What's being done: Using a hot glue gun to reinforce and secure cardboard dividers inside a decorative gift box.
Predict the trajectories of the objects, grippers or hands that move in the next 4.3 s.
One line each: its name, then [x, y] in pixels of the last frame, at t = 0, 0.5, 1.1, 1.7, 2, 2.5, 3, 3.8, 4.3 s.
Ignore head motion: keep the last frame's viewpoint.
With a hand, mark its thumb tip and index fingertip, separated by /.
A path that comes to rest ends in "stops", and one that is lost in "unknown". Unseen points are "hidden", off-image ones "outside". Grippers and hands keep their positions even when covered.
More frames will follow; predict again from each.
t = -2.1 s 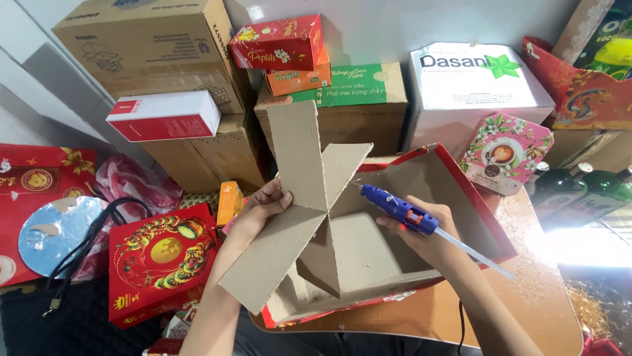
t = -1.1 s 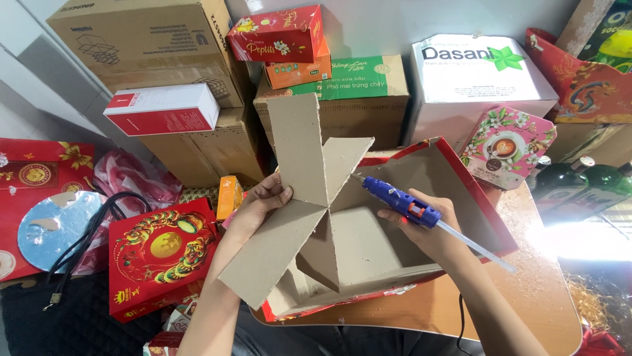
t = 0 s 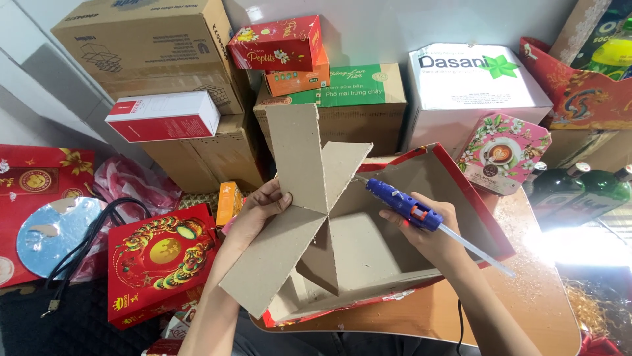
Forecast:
blue hot glue gun: [404, 205] [403, 205] [409, 201] [404, 201] [406, 201] [404, 199] [401, 204] [425, 186] [429, 186]
right hand: [379, 211]/[409, 226] [381, 212]/[404, 225] [382, 203]/[404, 220] [379, 207]/[402, 222] [384, 207]/[400, 222] [386, 209]/[397, 226] [384, 214]/[395, 231] [406, 190]/[405, 184] [409, 183]/[408, 207]

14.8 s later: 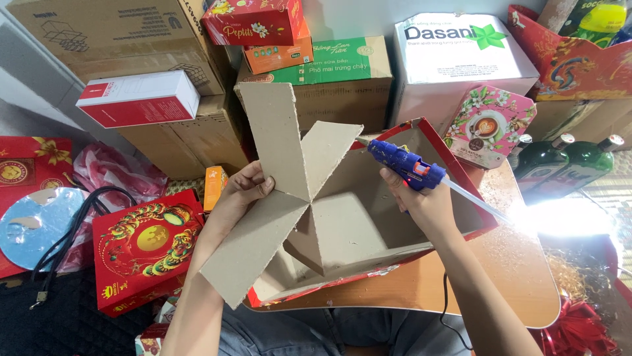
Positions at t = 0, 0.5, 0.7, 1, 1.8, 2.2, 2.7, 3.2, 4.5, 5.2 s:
right hand: [388, 170]/[393, 190] [385, 170]/[387, 184] [385, 170]/[389, 188] [386, 170]/[383, 174] [385, 172]/[388, 186] [384, 173]/[389, 191] [383, 174]/[390, 193] [384, 175]/[387, 187] [383, 176]/[384, 184] [382, 175]/[388, 190]

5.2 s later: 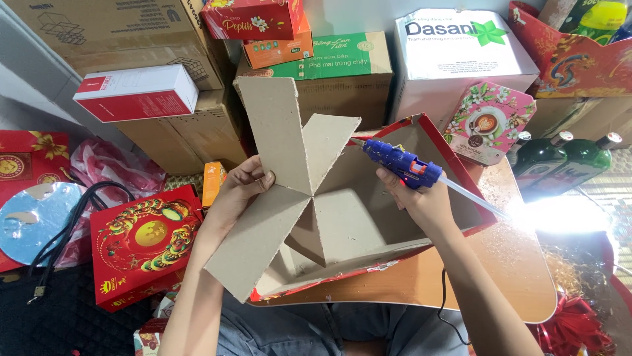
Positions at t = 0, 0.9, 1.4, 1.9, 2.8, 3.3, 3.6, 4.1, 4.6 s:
right hand: [382, 171]/[388, 185] [385, 173]/[384, 179] [383, 172]/[383, 178] [383, 174]/[382, 180] [383, 174]/[381, 174] [382, 174]/[385, 184] stops

